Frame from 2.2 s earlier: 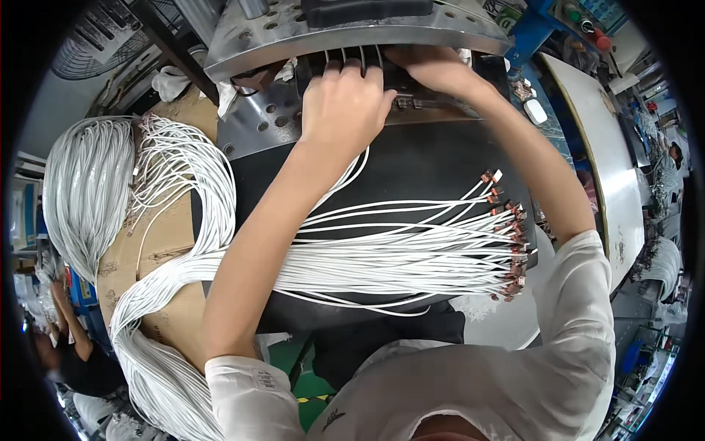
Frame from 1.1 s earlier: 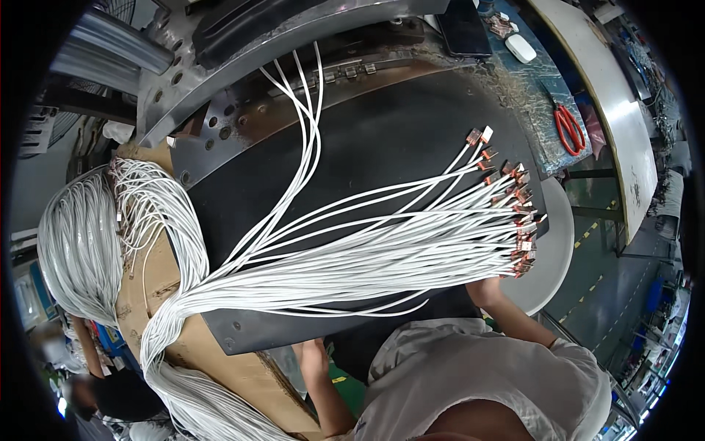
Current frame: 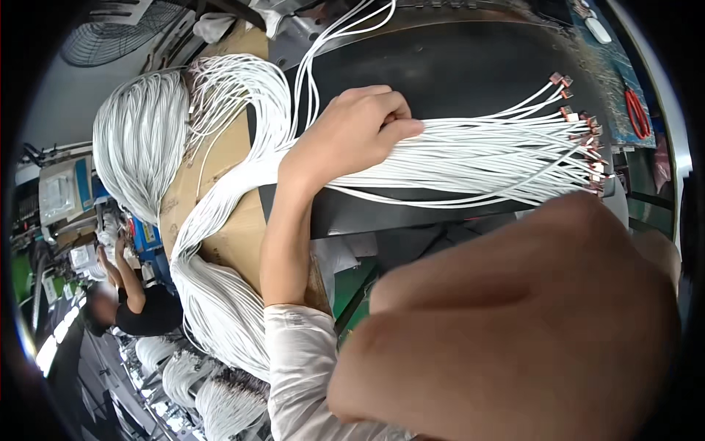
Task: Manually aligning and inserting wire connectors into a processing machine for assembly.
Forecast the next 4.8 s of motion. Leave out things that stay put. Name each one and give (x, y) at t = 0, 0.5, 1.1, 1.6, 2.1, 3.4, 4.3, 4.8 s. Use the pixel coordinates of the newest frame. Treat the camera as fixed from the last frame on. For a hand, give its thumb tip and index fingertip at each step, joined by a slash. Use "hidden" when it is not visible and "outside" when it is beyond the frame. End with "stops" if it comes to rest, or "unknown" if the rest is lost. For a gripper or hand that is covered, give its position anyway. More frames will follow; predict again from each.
set of four white USB cables: hidden hidden hidden hidden (436, 51) (451, 88) (416, 65) (471, 56)
large bundle of white USB cables: (430, 157) (430, 157) (430, 157) (464, 154) (446, 172) stops
left hand: (413, 128)/(392, 125) (420, 128)/(405, 126) (412, 127)/(400, 121) (386, 130)/(383, 124) (336, 58)/(336, 57) (420, 101)/(407, 96) (381, 81)/(372, 75) (414, 74)/(404, 82)
right hand: (448, 404)/(424, 379) (458, 385)/(468, 378) (362, 310)/(368, 271) (315, 236)/(302, 199) (508, 115)/(489, 82) (388, 359)/(402, 310) (480, 86)/(494, 82) (564, 44)/(551, 48)

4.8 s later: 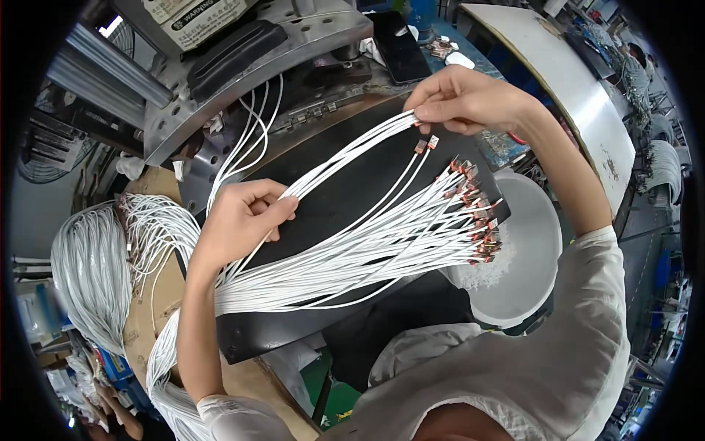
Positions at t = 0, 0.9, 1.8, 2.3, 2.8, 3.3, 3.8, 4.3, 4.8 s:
metal connector jig bar: (314, 112) (307, 113) (308, 133) (310, 142) (323, 152) (333, 148) (343, 139) stops
metal connector jig bar: hidden hidden (258, 77) (258, 77) (258, 77) (258, 77) (287, 96) (314, 115) (322, 112)
set of four white USB cables: (233, 160) (233, 160) (233, 160) (233, 160) (233, 160) (233, 160) (231, 177) (153, 263) hidden
set of four white USB cables: (342, 158) (329, 228) (346, 223) (349, 227) (359, 223) (375, 208) (367, 195) stops
left hand: (293, 200)/(289, 208) (335, 173)/(347, 170) (348, 182)/(348, 174) (338, 174)/(343, 172) (340, 179)/(346, 175) (318, 184)/(310, 180) (282, 103)/(267, 92) (104, 265)/(98, 257) unknown
right hand: (415, 114)/(408, 120) (333, 116)/(337, 94) (334, 139)/(333, 153) (336, 159)/(333, 155) (348, 169)/(341, 154) (357, 158)/(346, 144) (295, 49)/(294, 39) (359, 98)/(359, 90) (479, 157)/(483, 145)

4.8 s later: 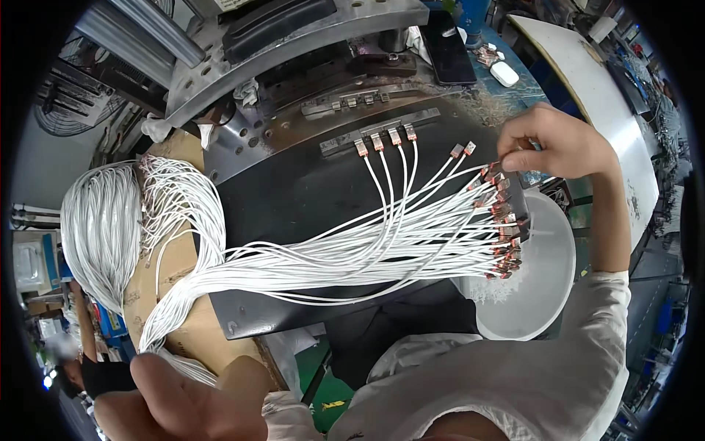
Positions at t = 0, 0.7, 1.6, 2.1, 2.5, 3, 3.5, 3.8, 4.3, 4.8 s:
set of four white USB cables: (394, 193) (395, 186) (321, 149) (311, 150) (311, 150) (311, 150) (311, 150) (254, 145) (236, 148) (236, 148)
large bundle of white USB cables: (358, 256) (358, 256) (358, 256) (358, 256) (358, 256) (358, 256) (353, 250) (351, 229) (365, 228) (353, 220)
right hand: (514, 171)/(519, 160) (434, 118)/(425, 101) (368, 37)/(366, 16) (376, 146)/(360, 114) (466, 276)/(458, 265) (468, 256)/(437, 250) (424, 281)/(387, 229) (466, 224)/(437, 174) (465, 177)/(454, 158) (468, 143)/(453, 136)

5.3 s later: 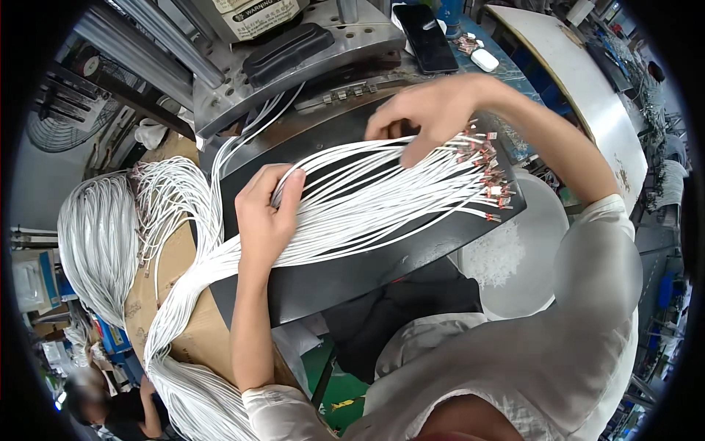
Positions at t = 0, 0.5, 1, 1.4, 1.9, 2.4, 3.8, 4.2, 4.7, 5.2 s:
metal connector jig bar: (347, 93) (347, 93) (347, 93) (338, 99) (336, 101) (340, 105) (351, 121) (360, 106) stops
set of four white USB cables: (231, 146) (231, 146) (231, 146) (231, 146) (231, 146) (231, 146) (231, 146) (231, 146) (241, 142) (173, 199)
set of four white USB cables: hidden (379, 137) (446, 151) (353, 213) (367, 204) (370, 203) (384, 197) (389, 171) stops
left hand: (296, 177)/(292, 175) (351, 181)/(344, 183) (473, 126)/(478, 136) (354, 151)/(362, 148) (372, 153)/(372, 154) (363, 149)/(368, 152) (356, 142)/(364, 148) (314, 122)/(305, 114) (315, 83)/(307, 81) (158, 187)/(144, 174)
right hand: (406, 163)/(375, 145) (463, 113)/(448, 111) (423, 67)/(415, 108) (361, 107)/(367, 87) (360, 107)/(360, 124) (363, 111)/(361, 122) (375, 140)/(367, 122) (349, 75)/(343, 65) (336, 37)/(332, 29) (377, 75)/(378, 64)

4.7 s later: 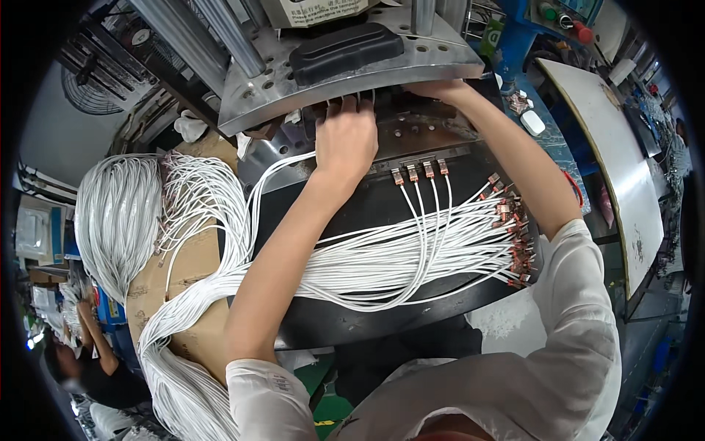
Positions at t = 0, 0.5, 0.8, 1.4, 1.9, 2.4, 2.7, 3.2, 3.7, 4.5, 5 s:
metal connector jig bar: (421, 158) (421, 158) (421, 158) (383, 98) hidden hidden hidden hidden hidden hidden hidden
set of four white USB cables: (286, 163) (205, 202) hidden hidden hidden hidden hidden hidden hidden hidden hidden
set of four white USB cables: (430, 226) (430, 226) (430, 226) (395, 155) (366, 172) (287, 171) stops
set of four white USB cables: hidden hidden hidden hidden hidden hidden hidden hidden hidden (392, 206) (471, 207)
left hand: (370, 117)/(361, 114) (193, 189)/(180, 171) (347, 238)/(345, 211) (438, 189)/(411, 186) (378, 131)/(360, 137) (332, 429)/(390, 385) (319, 346)/(334, 339) (320, 342)/(333, 339) (383, 229)/(392, 208) (348, 227)/(348, 215) (461, 206)/(468, 227)
right hand: (395, 73)/(393, 64) (430, 122)/(432, 111) (465, 170)/(465, 167) (406, 92)/(398, 83) (398, 56)/(396, 43) (492, 389)/(455, 381) (496, 304)/(476, 298) (481, 298)/(458, 292) (446, 235)/(434, 228) (444, 229)/(436, 210) (503, 146)/(484, 157)

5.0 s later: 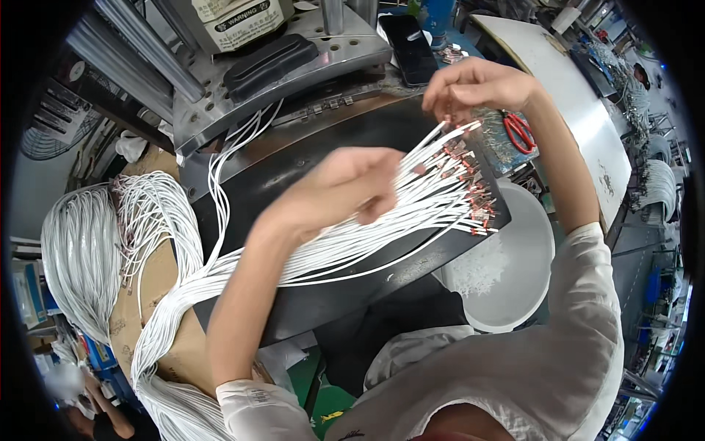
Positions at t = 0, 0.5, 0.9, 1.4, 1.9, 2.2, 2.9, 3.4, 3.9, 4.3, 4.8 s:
metal connector jig bar: (325, 106) (325, 106) (325, 106) (316, 113) (329, 114) (330, 124) (340, 116) (341, 130) (347, 141) (354, 135) (354, 135)
set of four white USB cables: (222, 160) (222, 160) (222, 160) (222, 160) (222, 160) (222, 160) (222, 160) (222, 160) (222, 160) (229, 156) (196, 179)
set of four white USB cables: (413, 160) (360, 232) (371, 227) (354, 236) (357, 224) (359, 225) (357, 222) (369, 218) (382, 202) stops
left hand: (400, 160)/(415, 182) (379, 176)/(382, 175) (378, 183)/(378, 176) (362, 175)/(366, 168) (372, 177)/(371, 181) (370, 171)/(370, 179) (348, 162)/(351, 166) (353, 155)/(365, 181) (328, 173)/(315, 185) (282, 110)/(283, 81) (149, 180)/(151, 169)
right hand: (435, 91)/(419, 108) (351, 157)/(348, 163) (376, 151)/(362, 137) (345, 120)/(344, 98) (360, 123)/(357, 138) (361, 128)/(357, 142) (371, 151)/(359, 137) (365, 157)/(357, 137) (366, 139)/(354, 123) (312, 41)/(311, 32) (373, 94)/(374, 83)

